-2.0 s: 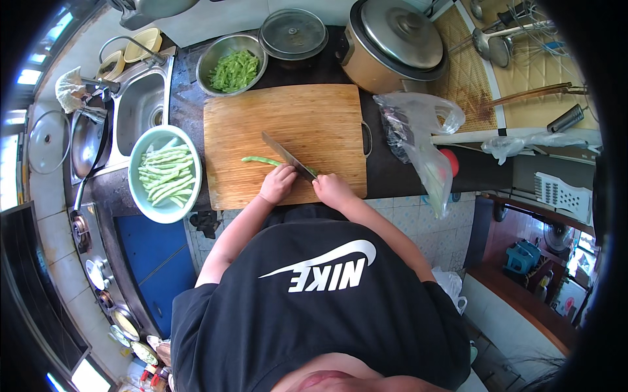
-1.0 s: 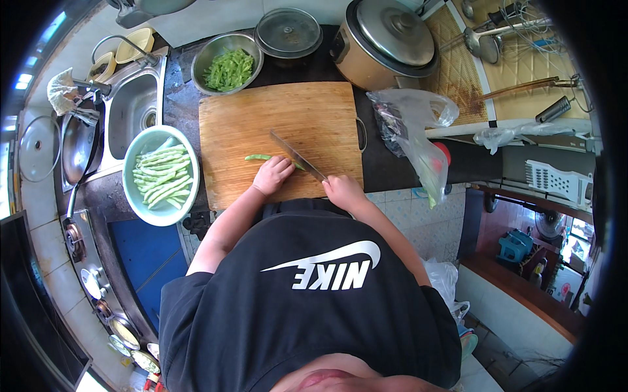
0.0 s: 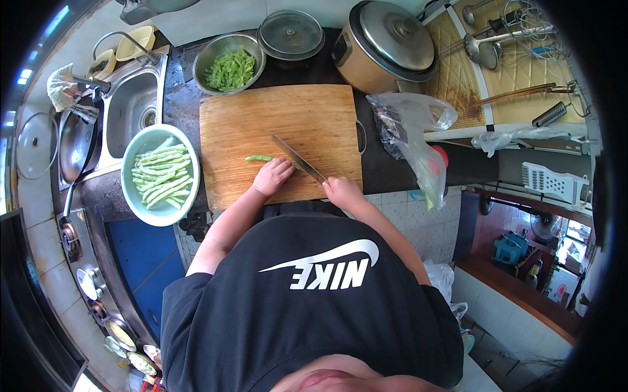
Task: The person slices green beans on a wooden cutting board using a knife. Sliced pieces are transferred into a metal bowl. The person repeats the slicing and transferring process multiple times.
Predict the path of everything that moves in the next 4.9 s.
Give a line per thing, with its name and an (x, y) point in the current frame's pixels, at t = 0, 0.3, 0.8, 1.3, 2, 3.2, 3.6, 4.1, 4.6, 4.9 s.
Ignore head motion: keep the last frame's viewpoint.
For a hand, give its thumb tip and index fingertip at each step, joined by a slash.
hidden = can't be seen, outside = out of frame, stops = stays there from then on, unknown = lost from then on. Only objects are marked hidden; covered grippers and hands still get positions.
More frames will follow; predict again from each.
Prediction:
kitchen knife: (301, 161) (301, 165) (291, 156) (298, 164) (298, 160) (294, 162) (287, 157) (294, 159) (288, 154) (293, 163)
right hand: (324, 183)/(330, 188) (325, 188)/(332, 192) (313, 179)/(321, 183) (322, 187)/(329, 192) (319, 186)/(326, 190) (316, 185)/(323, 190) (308, 178)/(316, 183) (316, 184)/(323, 188) (308, 176)/(316, 180) (317, 185)/(323, 190)

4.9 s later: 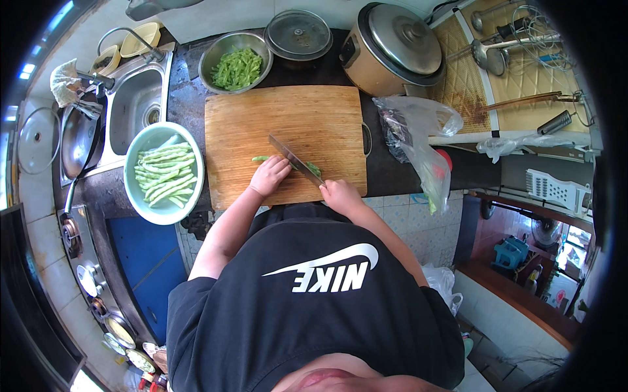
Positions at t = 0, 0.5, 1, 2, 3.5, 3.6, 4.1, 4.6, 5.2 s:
kitchen knife: (298, 164) (288, 156) (298, 163) (286, 149) (298, 166) (296, 162) (304, 164) (299, 168) (299, 167)
right hand: (321, 186)/(328, 191) (310, 179)/(317, 183) (318, 187)/(324, 191) (307, 171)/(314, 176) (321, 188)/(327, 192) (318, 185)/(324, 190) (324, 189)/(331, 194) stops

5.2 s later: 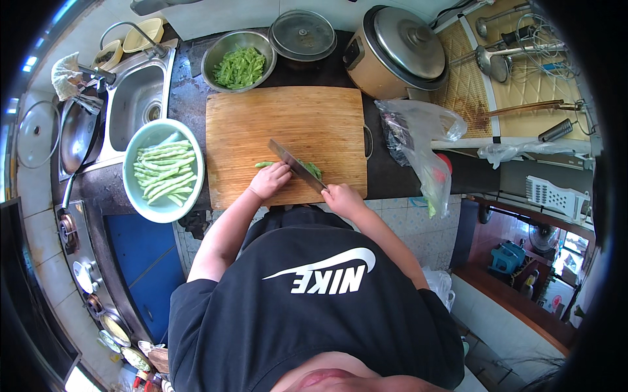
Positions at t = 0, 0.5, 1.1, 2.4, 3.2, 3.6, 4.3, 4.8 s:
right hand: (323, 192)/(330, 195) (322, 190)/(330, 194) (317, 183)/(323, 187) (319, 194)/(327, 198) (318, 193)/(325, 195) (317, 187)/(324, 192) (311, 186)/(318, 190) (327, 196)/(334, 200)

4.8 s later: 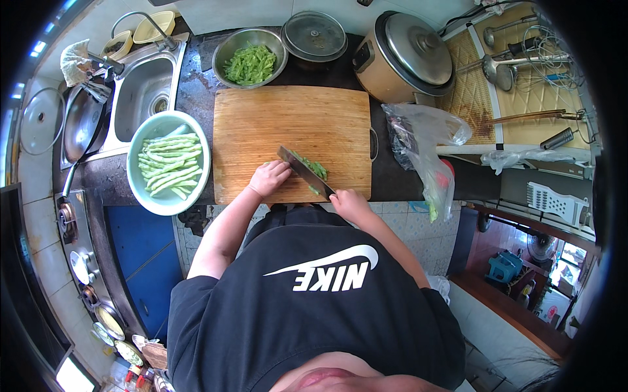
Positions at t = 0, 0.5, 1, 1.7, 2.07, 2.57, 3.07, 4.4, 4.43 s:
green bean: (277, 165) (278, 163) (277, 160) (286, 167) stops
right hand: (331, 196)/(337, 200) (342, 205)/(348, 208) (337, 200)/(342, 205) (324, 202)/(330, 207) (322, 205)/(329, 210) (320, 203)/(326, 209) (317, 194)/(323, 199) (321, 198)/(326, 203) (321, 199)/(327, 203)

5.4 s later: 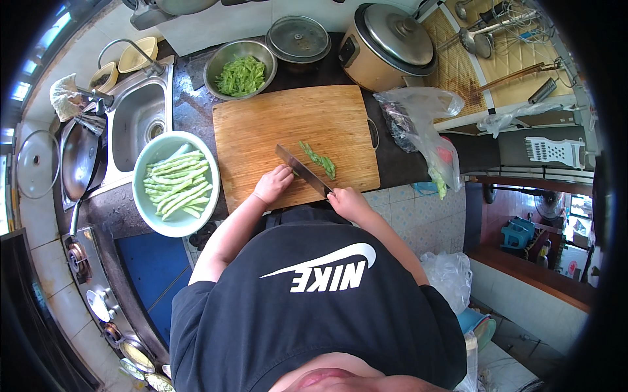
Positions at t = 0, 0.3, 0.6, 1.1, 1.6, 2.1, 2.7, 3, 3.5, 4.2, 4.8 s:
kitchen knife: (306, 172) (303, 173) (294, 165) (302, 170) (300, 171) stops
right hand: (330, 195)/(336, 200) (326, 195)/(334, 199) (316, 187)/(323, 192) (324, 192)/(331, 196) (323, 194)/(330, 198) (322, 191)/(329, 196) (319, 192)/(326, 196) (317, 186)/(324, 190) (317, 188)/(324, 192) stops

